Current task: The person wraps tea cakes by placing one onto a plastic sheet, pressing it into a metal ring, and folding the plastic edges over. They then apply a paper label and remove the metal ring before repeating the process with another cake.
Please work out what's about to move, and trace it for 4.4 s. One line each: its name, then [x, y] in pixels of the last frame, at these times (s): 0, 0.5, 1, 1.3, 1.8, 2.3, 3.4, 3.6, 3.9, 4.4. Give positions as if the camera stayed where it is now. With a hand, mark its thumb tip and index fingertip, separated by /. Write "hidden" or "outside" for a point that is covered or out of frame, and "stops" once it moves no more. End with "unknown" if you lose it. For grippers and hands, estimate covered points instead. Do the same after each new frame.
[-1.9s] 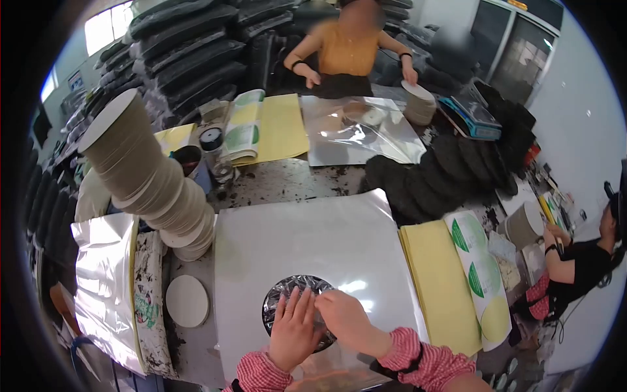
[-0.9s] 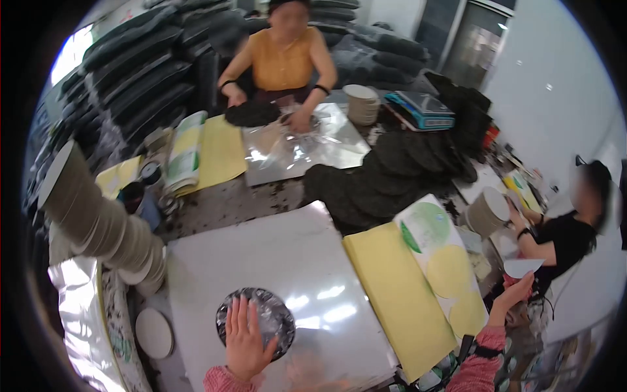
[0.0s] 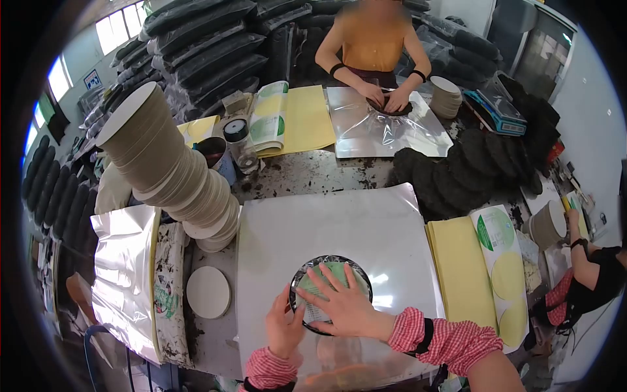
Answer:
round metal ring mold: [331, 295] [360, 349] [326, 350] [324, 346] outside [339, 294] stops
dark tea cake in plastic wrap: [331, 295] [260, 389] hidden hidden hidden hidden hidden hidden hidden hidden
round green paper label: [328, 293] [256, 391] hidden hidden hidden hidden hidden hidden hidden hidden
clear plastic sheet: hidden [296, 297] [297, 308] [313, 301] [323, 298] [343, 284] stops
round cardboard disc: [209, 292] [209, 292] [209, 292] [209, 292] [209, 292] [208, 290] [326, 287] [329, 289] hidden hidden
dark round tea cake: hidden hidden hidden hidden hidden hidden [441, 183] [415, 196] [345, 290] [332, 288]
left hand: [295, 306]/[285, 286] [355, 365]/[356, 354] [267, 373]/[264, 369] [268, 384]/[267, 378] [263, 372]/[263, 368] [236, 318]/[216, 297] [350, 311]/[358, 278] [356, 308]/[364, 277] [288, 265]/[299, 247] [310, 291]/[306, 266]
right hand: [314, 323]/[300, 290] [294, 368]/[280, 342] [357, 371]/[358, 331] [352, 378]/[352, 346] outside/[333, 388] [362, 382]/[359, 372] [459, 209]/[454, 196] [437, 234]/[432, 219] [382, 314]/[367, 300] [335, 292]/[335, 290]

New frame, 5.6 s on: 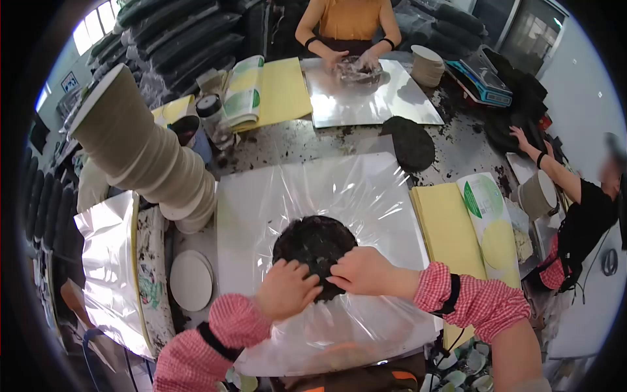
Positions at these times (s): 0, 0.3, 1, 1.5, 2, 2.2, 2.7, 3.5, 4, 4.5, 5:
clear plastic sheet: [328, 260] [328, 260] [323, 266] [347, 263] [323, 252] [325, 250] [322, 261] [325, 267] [325, 267] hidden hidden
dark round tea cake: [315, 258] [314, 262] [323, 271] stops
round green paper label: [482, 198] [482, 198] [482, 198] [482, 198] [482, 198] [482, 198] [482, 198] [485, 196] [483, 199] [326, 266] [322, 271]
yellow label backing sheet: [493, 235] [493, 235] [493, 235] [493, 235] [493, 235] [493, 235] [493, 235] [493, 235] [507, 236] [480, 239] [480, 239]
left hand: [317, 293]/[312, 284] [305, 269]/[299, 261] [250, 289]/[236, 265] [323, 292]/[314, 282] [324, 293]/[289, 252] [337, 282]/[321, 253] [328, 278]/[320, 256] [336, 286]/[327, 252] [336, 286]/[329, 253] [343, 288]/[343, 268] [309, 279]/[302, 249]
right hand: [325, 283]/[335, 279] [326, 283]/[333, 277] [305, 300]/[306, 272] [424, 274]/[427, 254] [323, 286]/[314, 264] [366, 248]/[360, 237] [319, 264]/[323, 257] [464, 213]/[465, 211] [476, 202]/[476, 201] [348, 306]/[356, 300] [311, 283]/[310, 243]

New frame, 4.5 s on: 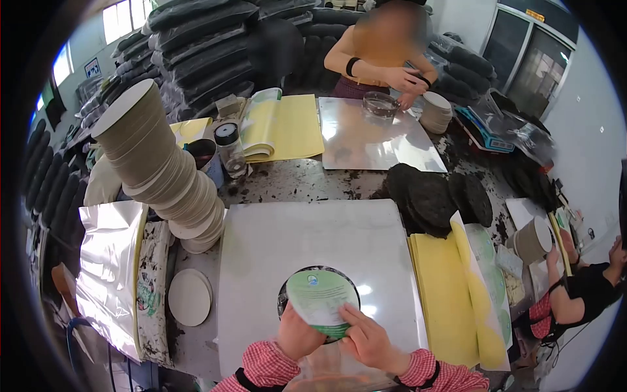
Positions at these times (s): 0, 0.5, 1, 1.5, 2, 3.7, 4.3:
round metal ring mold: [318, 305] [318, 305] [369, 336] [326, 370] [320, 361] [313, 297] [313, 297]
clear plastic sheet: hidden hidden [307, 293] [307, 293] [306, 297] [315, 282] [315, 282]
short stack of cardboard discs: [130, 121] [130, 121] [130, 121] [130, 121] [130, 121] hidden [152, 124]
left hand: [336, 323]/[338, 305] [305, 312]/[302, 284] [356, 362]/[366, 346] [304, 367]/[299, 355] [251, 383]/[246, 380] unknown
right hand: [339, 339]/[347, 335] [307, 316]/[309, 280] [316, 321]/[322, 281] [304, 376]/[295, 361] [344, 384]/[341, 362] unknown

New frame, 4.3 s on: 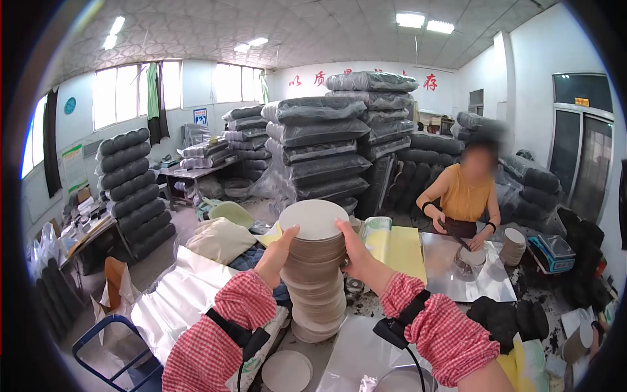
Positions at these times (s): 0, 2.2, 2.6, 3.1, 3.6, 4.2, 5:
short stack of cardboard discs: [315, 233] [290, 370] stops
round cardboard disc: [313, 219] [299, 362] [415, 387] outside hidden hidden hidden
dark round tea cake: hidden [541, 316] [543, 310] [479, 331] [413, 388] outside [403, 391]
left hand: [295, 228]/[294, 234] [301, 388]/[296, 372] outside outside/[424, 388] [391, 390]/[395, 373] outside/[406, 376] outside
right hand: [340, 216]/[332, 233] [548, 324]/[551, 321] [547, 327]/[546, 322] [487, 358]/[484, 348] outside outside/[405, 379] [425, 377]/[431, 358]

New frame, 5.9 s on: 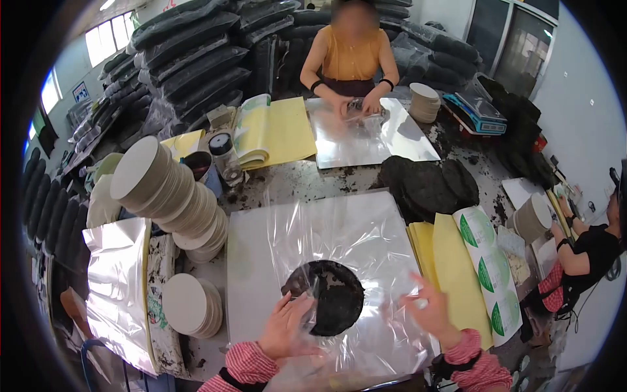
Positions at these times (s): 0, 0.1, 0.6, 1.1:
clear plastic sheet: [338, 289] [346, 285] [321, 275] [322, 293]
left hand: [317, 338]/[308, 307] [319, 332]/[310, 308] [319, 309]/[304, 282] [324, 294]/[313, 280]
right hand: [411, 298]/[421, 271] [445, 273]/[458, 250] [331, 301]/[323, 277] [347, 265]/[328, 255]

